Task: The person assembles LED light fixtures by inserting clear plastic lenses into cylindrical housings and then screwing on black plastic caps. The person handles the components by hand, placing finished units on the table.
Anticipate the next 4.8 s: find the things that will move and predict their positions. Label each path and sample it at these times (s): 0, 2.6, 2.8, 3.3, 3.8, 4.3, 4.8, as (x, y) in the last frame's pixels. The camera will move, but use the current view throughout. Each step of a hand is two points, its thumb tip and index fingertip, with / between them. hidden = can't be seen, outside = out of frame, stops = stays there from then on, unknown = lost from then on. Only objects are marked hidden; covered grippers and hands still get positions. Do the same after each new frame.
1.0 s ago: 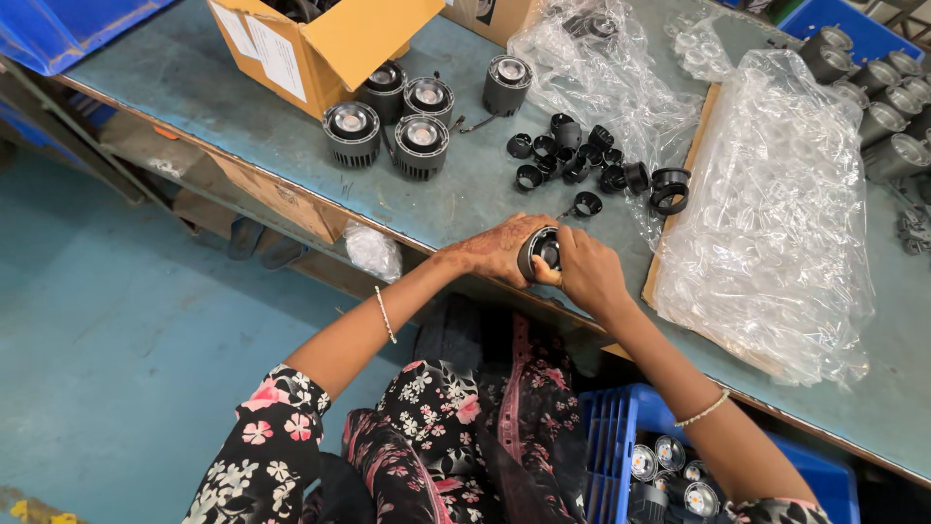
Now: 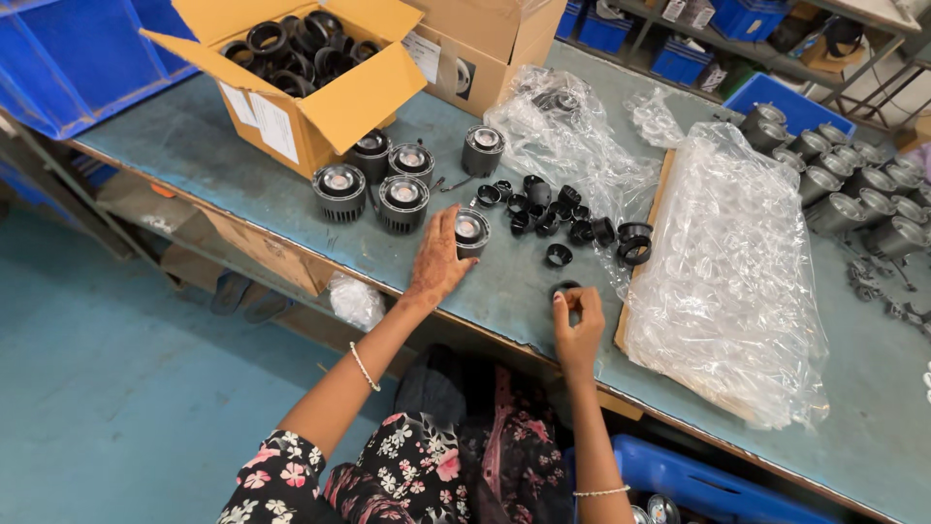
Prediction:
black LED fixture with lens fitted: (468, 233) hidden (447, 197) stops
cylindrical LED housing with wire: hidden outside (673, 522) (550, 313) (539, 292) (528, 267) (538, 270)
right hand: (563, 295)/(565, 301) outside (684, 519)/(643, 471) (559, 360)/(586, 326) (521, 329)/(533, 308) (695, 380)/(709, 373) (716, 347)/(731, 341)

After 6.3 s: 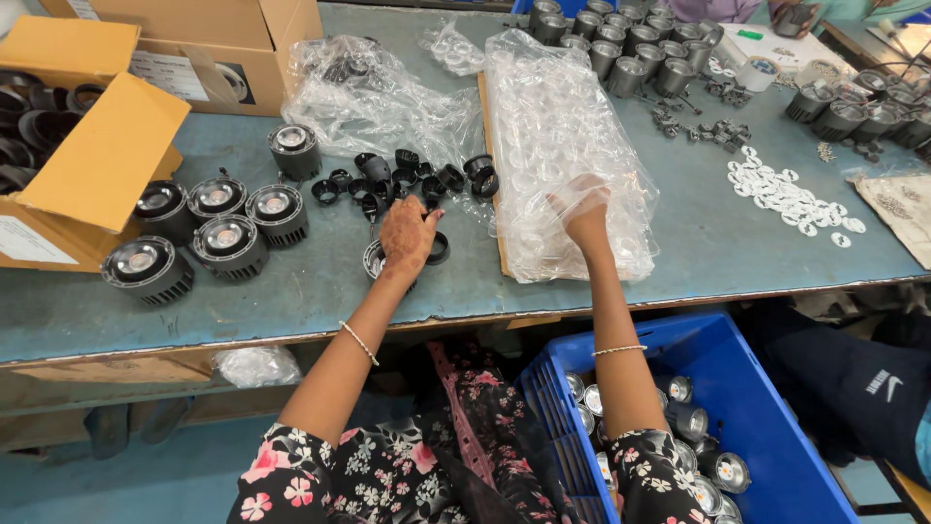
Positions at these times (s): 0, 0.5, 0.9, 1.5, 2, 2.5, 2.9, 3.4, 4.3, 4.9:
black plastic lens holder: (426, 211) (450, 243) (431, 320) (430, 359) (424, 369) (429, 363) (431, 361) (439, 362) (435, 365) (443, 377)
clear plastic lens: hidden hidden (578, 228) (497, 352) (464, 374) (442, 366) (442, 366) (449, 366) (446, 370) (452, 387)
left hand: (441, 213)/(420, 211) (466, 257)/(440, 223) (447, 343)/(433, 298) (447, 390)/(439, 335) (442, 398)/(429, 336) (442, 390)/(424, 338) (442, 387)/(425, 341) (446, 387)/(426, 346) (440, 375)/(428, 346) (441, 393)/(451, 360)
right hand: (553, 197)/(571, 188) (562, 216)/(567, 189) (555, 225)/(571, 216) (496, 372)/(498, 335) (463, 399)/(473, 350) (438, 392)/(455, 342) (439, 390)/(454, 340) (448, 391)/(465, 344) (446, 393)/(466, 350) (459, 392)/(466, 368)

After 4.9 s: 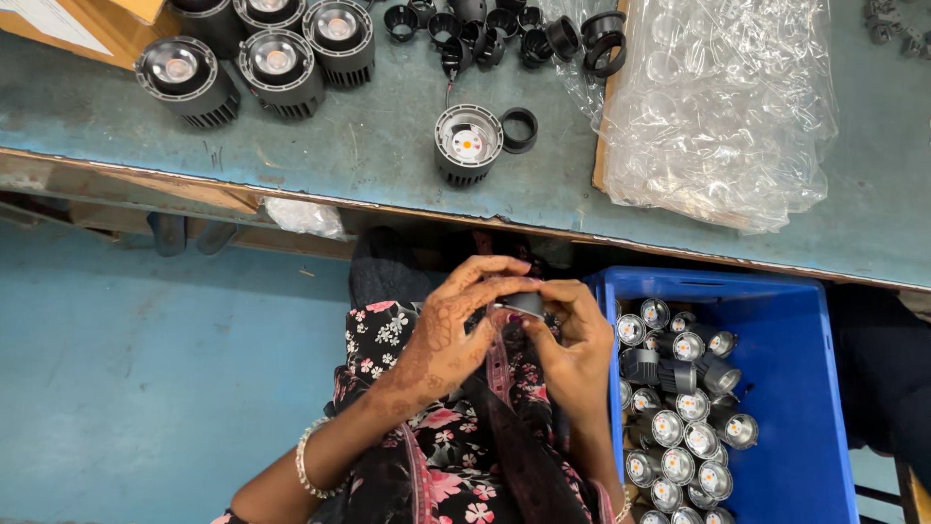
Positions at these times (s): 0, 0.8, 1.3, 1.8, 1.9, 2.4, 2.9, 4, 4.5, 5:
cylindrical LED housing with wire: (467, 144) (467, 144) (467, 144) (467, 144) (464, 145) (477, 171) (474, 171) (470, 164) stops
black plastic lens holder: (521, 304) (523, 299) (522, 283) (548, 244) (549, 241) (549, 211) (537, 215) (472, 163) (462, 164) (463, 166)
clear plastic lens: (519, 310) (519, 306) (517, 289) (552, 245) (554, 242) (544, 207) (532, 211) (472, 163) (462, 164) (463, 166)
left hand: (507, 315)/(529, 282) (496, 310)/(524, 276) (507, 286)/(518, 255) (489, 201)/(415, 105) (490, 193)/(434, 107) (483, 201)/(470, 128) (480, 207)/(473, 128) (480, 206)/(467, 119) stops
right hand: (523, 315)/(538, 290) (530, 316)/(537, 284) (515, 302)/(538, 260) (550, 259)/(555, 219) (558, 251)/(556, 214) (557, 223)/(554, 185) (551, 229)/(544, 183) (480, 189)/(460, 136) (479, 186)/(442, 147) (482, 184)/(441, 150)

